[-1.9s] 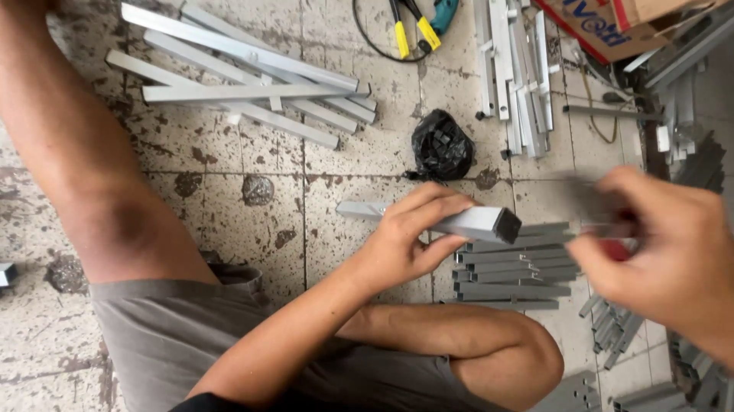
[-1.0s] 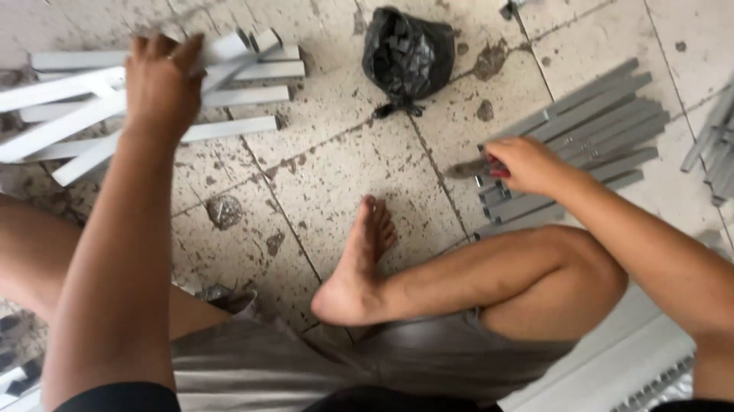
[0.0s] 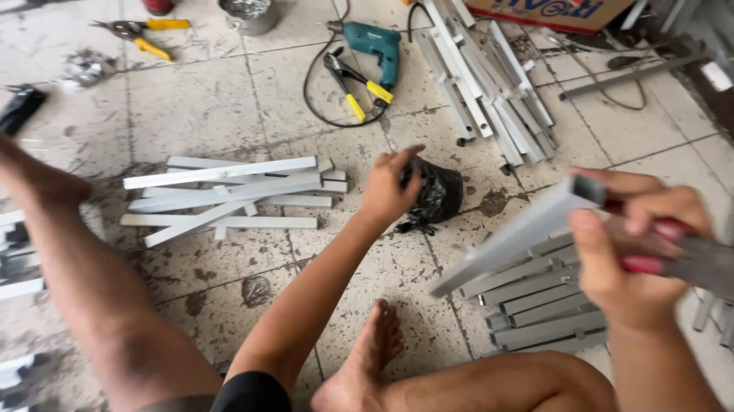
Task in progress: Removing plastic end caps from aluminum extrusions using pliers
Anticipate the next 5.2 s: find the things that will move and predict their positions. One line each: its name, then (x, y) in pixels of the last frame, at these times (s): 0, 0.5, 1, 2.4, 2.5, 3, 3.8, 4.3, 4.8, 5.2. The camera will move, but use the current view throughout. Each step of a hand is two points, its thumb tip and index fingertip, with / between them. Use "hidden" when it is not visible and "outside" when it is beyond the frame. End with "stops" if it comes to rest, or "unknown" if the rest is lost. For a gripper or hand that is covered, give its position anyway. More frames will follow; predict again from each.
red-handled pliers: (682, 252) (425, 278) (413, 300) (417, 334) (415, 340) (437, 313) (508, 253) (456, 286) (436, 219) (404, 180)
square aluminum tube: (516, 235) (341, 264) (338, 295) (337, 287) (333, 288) (345, 280) (344, 298) (359, 310) (233, 241) (270, 251)
black plastic end cap: hidden (306, 241) (335, 275) (337, 281) (332, 287) (342, 293) (335, 332) (354, 342) (128, 218) (170, 251)
left hand: (413, 173)/(419, 152) (321, 252)/(312, 211) (346, 295)/(335, 259) (341, 300)/(341, 293) (333, 309)/(338, 291) (351, 291)/(360, 256) (368, 336)/(392, 302) (401, 336)/(409, 316) (246, 241)/(216, 229) (266, 262)/(209, 267)
right hand: (577, 212)/(626, 222) (348, 261)/(393, 268) (342, 286)/(378, 285) (340, 299)/(372, 302) (341, 300)/(374, 303) (392, 309)/(410, 302) (504, 295)/(507, 290) (496, 310)/(491, 298) (453, 235)/(445, 220) (417, 191)/(430, 170)

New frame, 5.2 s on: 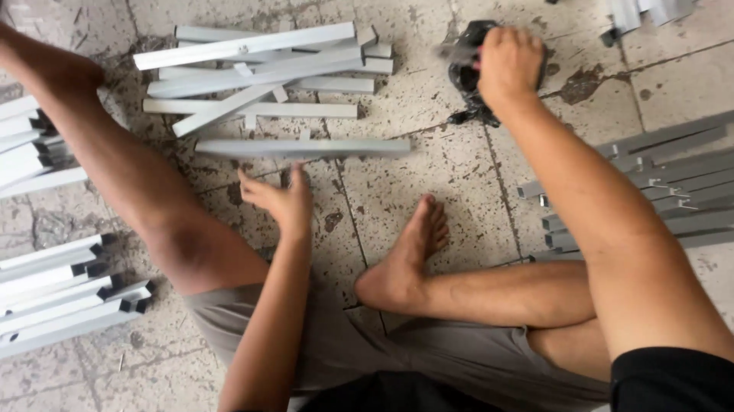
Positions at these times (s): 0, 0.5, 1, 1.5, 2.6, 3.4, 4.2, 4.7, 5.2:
red-handled pliers: (464, 55) (520, 52) outside outside (711, 335) (684, 159) (615, 160) (559, 164) (537, 165)
square aluminum tube: (304, 148) (309, 148) (412, 210) (407, 237) (421, 254) (404, 226) (390, 246) (450, 184) (295, 98)
black plastic end cap: hidden hidden (547, 188) (551, 198) (562, 225) (513, 183) (528, 222) (528, 145) hidden
left hand: (300, 160)/(240, 165) (403, 154)/(406, 134) (493, 229)/(498, 180) (488, 247)/(495, 196) (505, 255)/(513, 204) (453, 212)/(471, 174) (460, 239)/(484, 199) (453, 199)/(469, 175) unknown
right hand: (480, 70)/(502, 40) (506, 79)/(511, 60) (570, 205)/(644, 213) (574, 220)/(654, 244) (559, 232)/(632, 299) (676, 212)/(634, 146) (665, 210)/(671, 177) outside (568, 184)/(553, 166)

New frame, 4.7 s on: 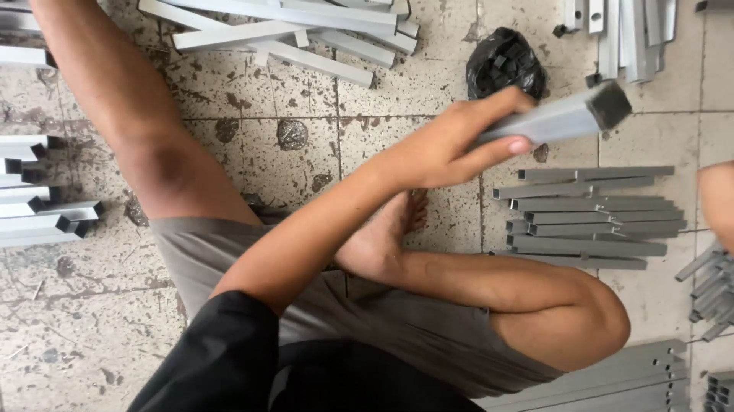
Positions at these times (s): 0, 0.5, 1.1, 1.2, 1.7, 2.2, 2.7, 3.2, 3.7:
red-handled pliers: (561, 161) (525, 168) (509, 177) (511, 175) (509, 62) (478, 34) outside (627, 217) (597, 170)
square aluminum tube: (539, 124) (361, 27) outside stops
square aluminum tube: hidden hidden (572, 185) (572, 185) (572, 185) (574, 181) (507, 134) (458, 191) (444, 180)
black plastic end cap: hidden hidden hidden hidden hidden hidden (581, 29) (558, 185) (552, 177)
right hand: outside (547, 189)/(538, 172) (529, 194)/(524, 176) (529, 194)/(524, 177) (517, 88)/(522, 72) (486, 55)/(501, 49) (558, 57)/(596, 46) (599, 232)/(594, 201) (556, 210)/(607, 180)

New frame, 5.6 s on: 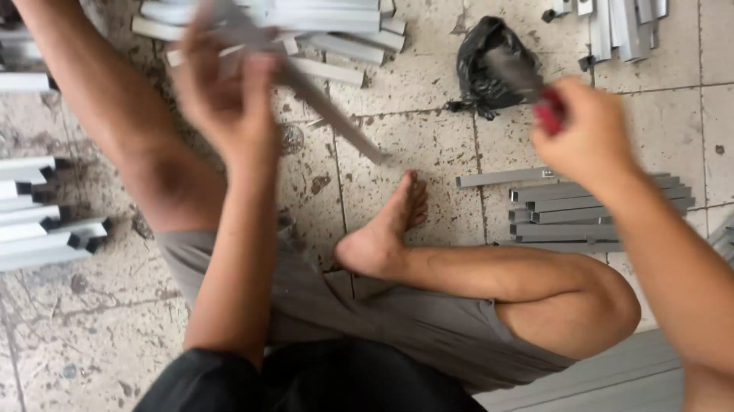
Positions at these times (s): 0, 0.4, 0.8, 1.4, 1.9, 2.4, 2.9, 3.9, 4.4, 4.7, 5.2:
red-handled pliers: (530, 89) (470, 29) (483, 23) outside (698, 135) (690, 193) outside (725, 118) (466, 174) (476, 126) (482, 14)
square aluminum tube: (298, 82) (309, 125) (303, 134) (458, 130) (458, 152) (450, 140) (445, 148) (493, 100) (295, 18) outside outside
square aluminum tube: (522, 176) (522, 176) (522, 176) (522, 176) (522, 176) (522, 176) (522, 176) (522, 176) (558, 161) (449, 113) (333, 99)
black plastic end cap: hidden hidden hidden (590, 105) (576, 150) (577, 123) (578, 131) (552, 73) hidden hidden hidden
left hand: (271, 55)/(223, 25) (255, 99)/(197, 93) (374, 164)/(381, 141) (511, 140)/(527, 95) (502, 170)/(523, 130) (498, 160)/(522, 120) (493, 162)/(517, 118) (482, 128)/(502, 83) unknown
right hand: (544, 120)/(542, 105) (485, 55)/(494, 44) (492, 57)/(501, 48) (612, 124)/(681, 115) (586, 175)/(597, 136) (564, 155)/(627, 157) (714, 165)/(726, 141) (695, 156)/(709, 121) (486, 189)/(479, 167) (467, 136)/(470, 117) (481, 52)/(491, 38)

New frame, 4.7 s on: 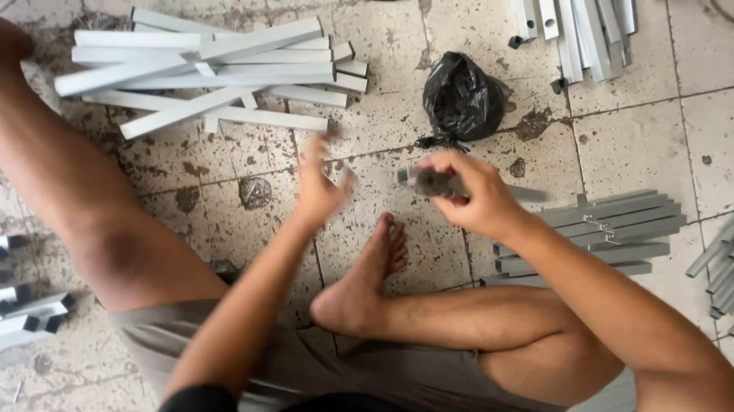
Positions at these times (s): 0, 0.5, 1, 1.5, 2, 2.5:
red-handled pliers: (438, 185) (439, 64) (441, 77) outside outside outside
square aluminum tube: (407, 177) (267, 205) (306, 231) (373, 262) (353, 337) (340, 373)
black plastic end cap: hidden hidden hidden (495, 258) (495, 372) (461, 400)
left hand: (343, 161)/(330, 113) (311, 200)/(301, 163) (335, 252)/(337, 196) (475, 279)/(469, 239) (459, 407)/(456, 352) outside/(442, 384)
right hand: (431, 194)/(431, 178) (443, 100)/(451, 87) (441, 108)/(455, 94) (523, 277)/(597, 286) (510, 399)/outside outside

